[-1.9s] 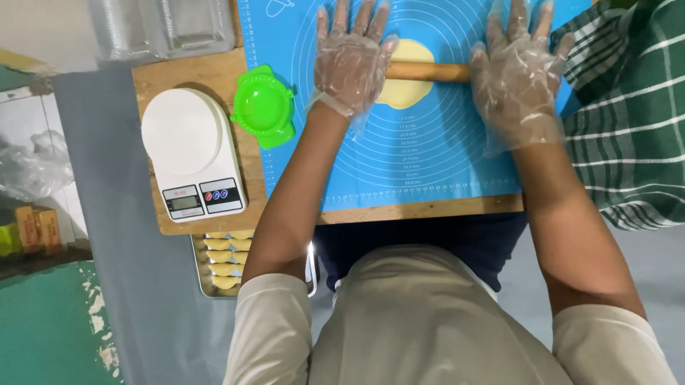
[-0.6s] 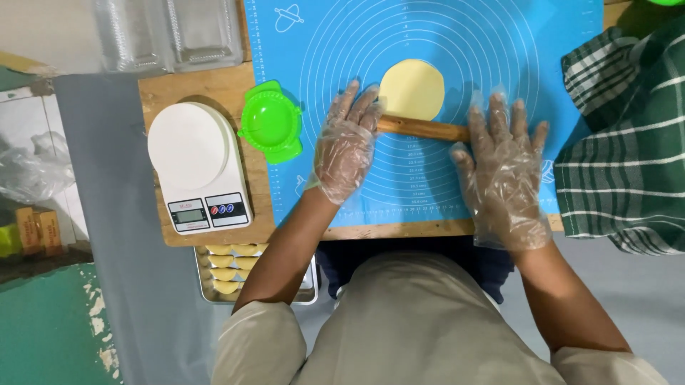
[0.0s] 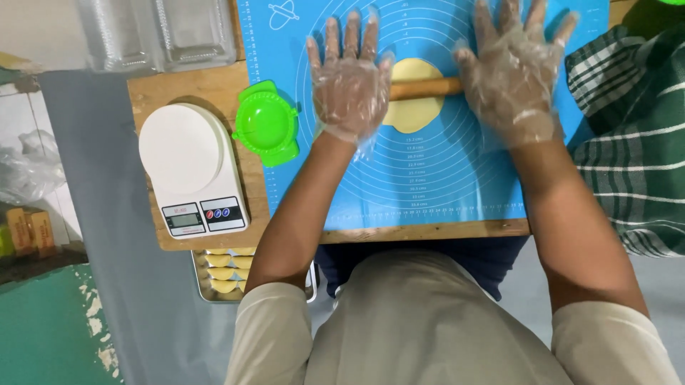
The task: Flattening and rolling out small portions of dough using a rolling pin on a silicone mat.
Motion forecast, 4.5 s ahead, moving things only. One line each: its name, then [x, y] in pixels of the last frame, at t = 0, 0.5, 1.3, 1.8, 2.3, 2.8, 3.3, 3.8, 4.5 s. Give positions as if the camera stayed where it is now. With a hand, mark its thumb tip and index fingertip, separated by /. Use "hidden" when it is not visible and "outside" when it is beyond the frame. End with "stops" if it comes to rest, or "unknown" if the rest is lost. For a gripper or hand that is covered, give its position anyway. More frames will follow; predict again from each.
wooden rolling pin: [430, 88] [431, 90] [432, 114] [432, 122] [420, 114] [419, 120] [418, 128] [418, 101] [417, 114]
left hand: [391, 52]/[370, 13] [401, 64]/[384, 21] [391, 118]/[388, 82] [386, 140]/[387, 132] [386, 106]/[363, 71] [382, 106]/[373, 66] [381, 102]/[367, 63] [390, 37]/[378, 24] [375, 65]/[348, 27]
right hand: [458, 44]/outside [458, 57]/[475, 5] [457, 118]/[470, 70] [462, 97]/[466, 51] [445, 64]/[453, 17] [444, 90]/[466, 39] [445, 110]/[470, 61] [452, 69]/[485, 23] [447, 104]/[465, 52]

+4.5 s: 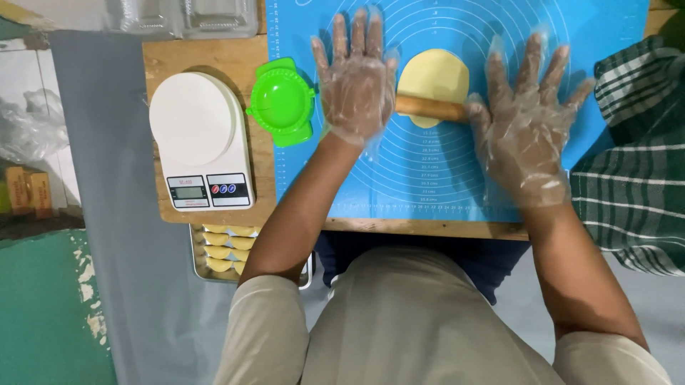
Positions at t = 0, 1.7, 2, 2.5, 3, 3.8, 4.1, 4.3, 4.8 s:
wooden rolling pin: [437, 109] [458, 54] [446, 66] [443, 97] [450, 105] [467, 62] [456, 79] [456, 88] [460, 129]
left hand: [398, 55]/[375, 13] outside [411, 65]/[417, 20] [398, 94]/[395, 74] [411, 82]/[418, 36] outside [436, 33]/outside [425, 57]/[425, 4] [395, 117]/[407, 76]
right hand: [470, 102]/[494, 49] outside [491, 30]/outside [466, 99]/[500, 44] [465, 118]/[508, 69] [506, 21]/outside [485, 69]/[520, 12] [473, 94]/[509, 40] [429, 166]/[482, 115]

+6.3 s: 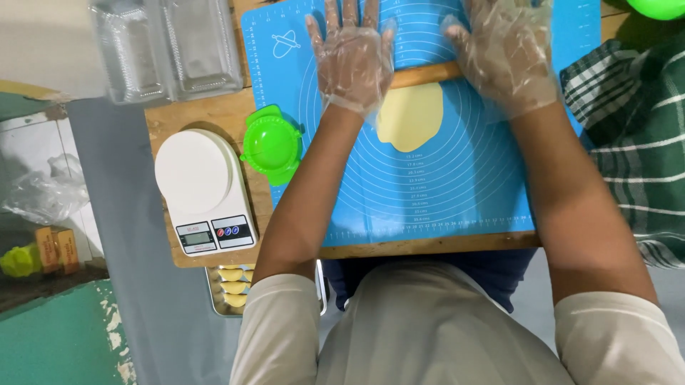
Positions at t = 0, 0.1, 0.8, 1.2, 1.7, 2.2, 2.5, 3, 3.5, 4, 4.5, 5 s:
wooden rolling pin: [430, 73] [430, 80] [445, 123] [429, 157] [528, 126] [547, 118] [555, 118] [554, 118] [547, 119] [502, 127] [423, 82] [421, 89]
flat round of yellow dough: [410, 113] [410, 113] [410, 113] [410, 113] [403, 112] [403, 115] [430, 121] [446, 87] [414, 101] stops
left hand: [392, 26]/outside [400, 44]/outside [391, 136]/[395, 98] [373, 95]/[380, 71] [396, 60]/[390, 65] [402, 84]/[399, 84] [443, 95]/[433, 92] [422, 71]/[414, 67] [384, 87]/[372, 98] [357, 96]/[352, 102] [320, 104]/[320, 86] [400, 87]/[378, 48]
right hand: [445, 27]/outside [445, 38]/outside [439, 143]/[467, 91] [462, 157]/[441, 141] [556, 172]/[575, 156] [571, 170]/[587, 143] [579, 169]/[593, 144] [583, 171]/[596, 145] [576, 172]/[588, 145] [543, 166]/[554, 150] [458, 80]/[463, 69] [441, 61]/[435, 32]

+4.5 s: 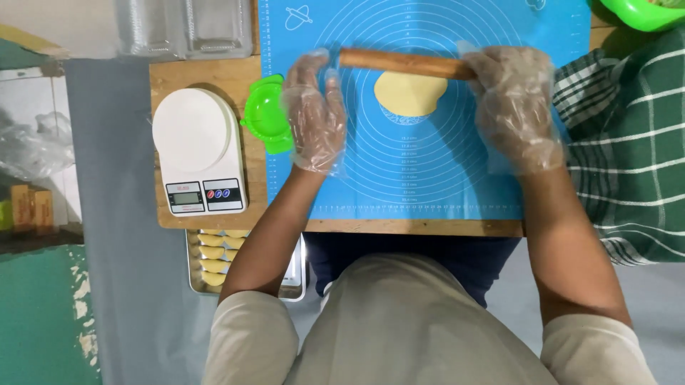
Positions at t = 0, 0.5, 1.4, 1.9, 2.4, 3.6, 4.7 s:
wooden rolling pin: [426, 65] [423, 76] [422, 92] [425, 98] [426, 92] [421, 91] [425, 103]
left hand: [328, 68]/[329, 54] [403, 73]/[387, 33] [401, 97]/[413, 67] [397, 104]/[414, 77] [407, 79]/[412, 45] [389, 80]/[391, 45] [375, 107]/[378, 70]
right hand: [459, 67]/[464, 57] [445, 48]/[443, 21] [449, 84]/[461, 42] [452, 98]/[463, 58] [460, 84]/[484, 40] [459, 94]/[478, 55] [444, 129]/[462, 80]

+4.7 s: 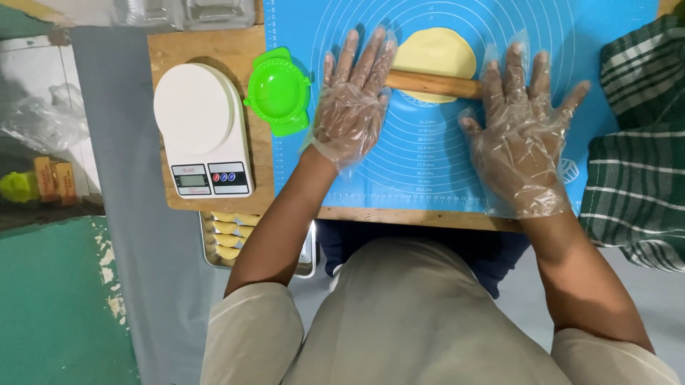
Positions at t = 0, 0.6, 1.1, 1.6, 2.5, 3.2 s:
wooden rolling pin: [444, 86] [442, 84] [439, 38] [441, 32] [449, 65] [442, 79]
left hand: [387, 88]/[392, 45] [391, 81]/[388, 36] [398, 1]/outside outside [417, 43]/outside [414, 58]/[434, 30]
right hand: [465, 116]/[490, 58] [470, 99]/[493, 43] outside outside [470, 93]/[494, 33] [448, 143]/[477, 89]

